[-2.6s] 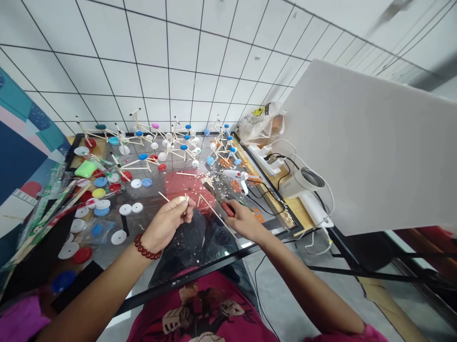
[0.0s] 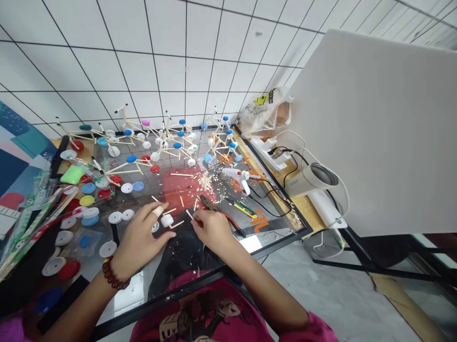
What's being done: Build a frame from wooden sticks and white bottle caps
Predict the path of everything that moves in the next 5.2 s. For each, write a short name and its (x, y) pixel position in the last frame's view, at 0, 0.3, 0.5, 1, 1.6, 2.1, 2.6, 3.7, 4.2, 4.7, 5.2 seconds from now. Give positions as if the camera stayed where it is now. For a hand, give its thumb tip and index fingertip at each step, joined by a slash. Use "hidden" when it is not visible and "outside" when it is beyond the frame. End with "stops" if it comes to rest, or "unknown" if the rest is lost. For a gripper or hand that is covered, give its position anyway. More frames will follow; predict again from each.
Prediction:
red-handled pliers: (220, 213) (220, 213) (220, 213) (220, 213) (220, 213) (220, 213) (220, 213) (215, 216) (212, 222) (204, 248) (201, 250)
short wooden stick: (190, 216) (185, 216) (184, 216) (184, 216) (183, 218) (183, 218) (182, 218) (174, 244) (179, 245) (183, 246) hidden
left hand: (172, 229)/(171, 204) (175, 229)/(173, 206) (174, 227)/(173, 208) (175, 230)/(173, 209) (175, 228)/(174, 210) (175, 228)/(174, 210) (176, 230)/(174, 209) (177, 236)/(182, 236) (183, 239)/(192, 241) (183, 240)/(192, 254) (184, 241)/(175, 264)
right hand: (196, 221)/(194, 222) (190, 224)/(188, 218) (196, 220)/(187, 218) (192, 219)/(184, 218) (190, 220)/(183, 220) (189, 220)/(183, 221) (188, 221)/(182, 220) (217, 233)/(226, 224) (225, 250)/(216, 243) (238, 289)/(211, 275) (238, 285)/(209, 281)

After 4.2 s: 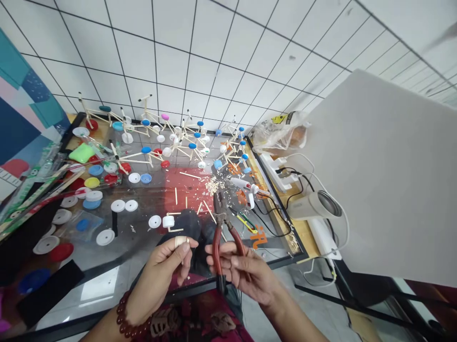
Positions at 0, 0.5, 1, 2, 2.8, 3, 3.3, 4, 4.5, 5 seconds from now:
red-handled pliers: (224, 231) (210, 255) (208, 257) (208, 253) (212, 248) (214, 250) (215, 248) (231, 224) stops
short wooden stick: (182, 247) (188, 249) hidden hidden hidden hidden (188, 235) (188, 236) (200, 242) (203, 247)
left hand: (189, 243)/(195, 245) (189, 244)/(194, 259) (189, 244)/(176, 267) (190, 241)/(193, 256) (193, 242)/(194, 259) (192, 241)/(195, 256) (188, 237)/(195, 246) (187, 239)/(193, 235) (196, 245)/(203, 240) (192, 247)/(206, 242)
right hand: (231, 262)/(220, 253) (236, 304)/(210, 285) (236, 300)/(208, 291) (238, 296)/(217, 281) (226, 274)/(221, 264) (219, 278)/(220, 268) (225, 287)/(217, 259) (227, 238)/(236, 227) (209, 242)/(203, 235) (206, 249)/(205, 256)

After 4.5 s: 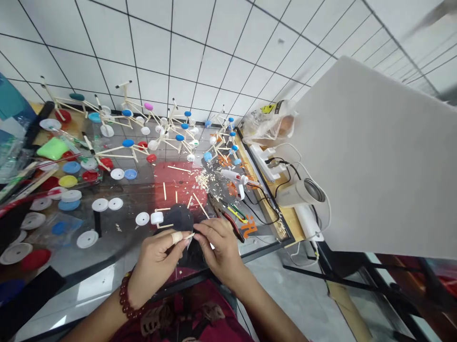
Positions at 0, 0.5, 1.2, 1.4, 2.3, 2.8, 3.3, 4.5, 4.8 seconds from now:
short wooden stick: (190, 237) (194, 241) (186, 234) (183, 230) (187, 235) (184, 216) (176, 224) stops
flat white cap with a hole: (142, 219) (142, 219) (142, 219) (142, 219) (142, 219) (142, 219) hidden hidden (144, 234)
left hand: (187, 240)/(194, 234) (182, 242)/(196, 236) (189, 237)/(190, 242) (188, 239)/(189, 236) (196, 246)/(188, 241) (154, 231)/(145, 205) (156, 229)/(162, 211) (165, 234)/(165, 216) (164, 230)/(163, 213)
right hand: (199, 236)/(193, 229) (197, 243)/(196, 250) (193, 214)/(190, 224) (191, 218)/(189, 221) (192, 233)/(182, 228) (181, 211)/(183, 208) (185, 226)/(178, 217) (179, 232)/(174, 216) (183, 216)/(176, 208)

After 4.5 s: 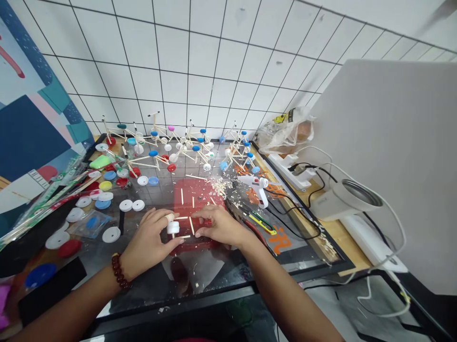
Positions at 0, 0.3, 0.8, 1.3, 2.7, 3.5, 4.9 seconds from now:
white bottle cap with two sticks attached: (173, 227) (170, 221) (173, 229) (174, 219) (184, 219) (185, 223) (184, 211)
flat white cap with a hole: hidden (160, 230) (161, 255) stops
left hand: (181, 237)/(180, 217) (179, 229)/(178, 212) (170, 212)/(186, 221) (175, 221)/(177, 213) (181, 222)/(178, 226) (182, 228)/(180, 240) (182, 229)/(178, 207)
right hand: (195, 237)/(190, 220) (199, 217)/(191, 208) (188, 224)/(183, 224) (188, 238)/(189, 207) (193, 227)/(193, 224) (190, 226)/(195, 223) (188, 214)/(194, 221)

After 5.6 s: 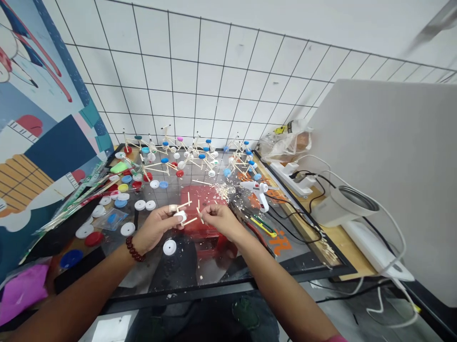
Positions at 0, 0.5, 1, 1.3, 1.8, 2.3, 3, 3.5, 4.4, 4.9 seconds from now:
white hot glue gun: (256, 188) (256, 188) (256, 188) (256, 188) (256, 188) (256, 188) (256, 188) (256, 188) (253, 187) (220, 188)
white bottle cap with two sticks attached: (181, 217) (182, 219) (182, 221) (183, 220) (182, 220) (183, 221) (187, 213) (182, 214) (176, 207) (163, 197)
short wooden stick: (201, 218) (199, 216) (197, 219) (197, 217) (198, 217) (199, 232) stops
left hand: (184, 217)/(187, 210) (187, 220)/(191, 215) (187, 222)/(190, 217) (187, 221)/(191, 214) (188, 222)/(192, 214) (187, 222)/(187, 215) (187, 222)/(185, 204) (182, 213)/(183, 203) (180, 213)/(178, 203) (166, 201)/(165, 197)
right hand: (198, 214)/(202, 219) (196, 215)/(199, 217) (194, 218)/(198, 220) (196, 217)/(200, 218) (195, 218)/(199, 219) (206, 216)/(203, 211) (197, 216)/(195, 215) (196, 221)/(193, 222) (250, 197)/(256, 200) (215, 200)/(213, 198)

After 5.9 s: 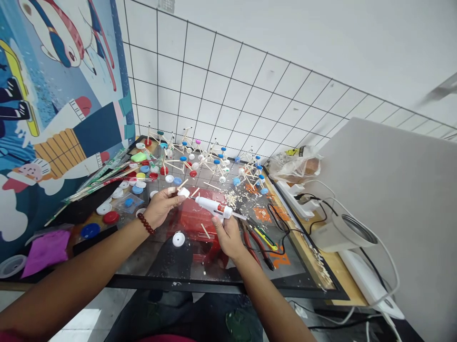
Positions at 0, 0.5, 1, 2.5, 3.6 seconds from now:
white hot glue gun: (215, 208) (214, 208) (214, 208) (224, 206) (224, 207)
white bottle cap with two sticks attached: (184, 193) (183, 192) (182, 193) (188, 200) (189, 201)
left hand: (187, 198)/(184, 193) (186, 196)/(183, 192) (187, 197)/(183, 192) (185, 203)/(191, 200) (187, 204)/(191, 198)
right hand: (213, 217)/(209, 209) (213, 217)/(210, 209) (213, 218)/(209, 213) (226, 214)/(222, 220) (224, 216)/(218, 208)

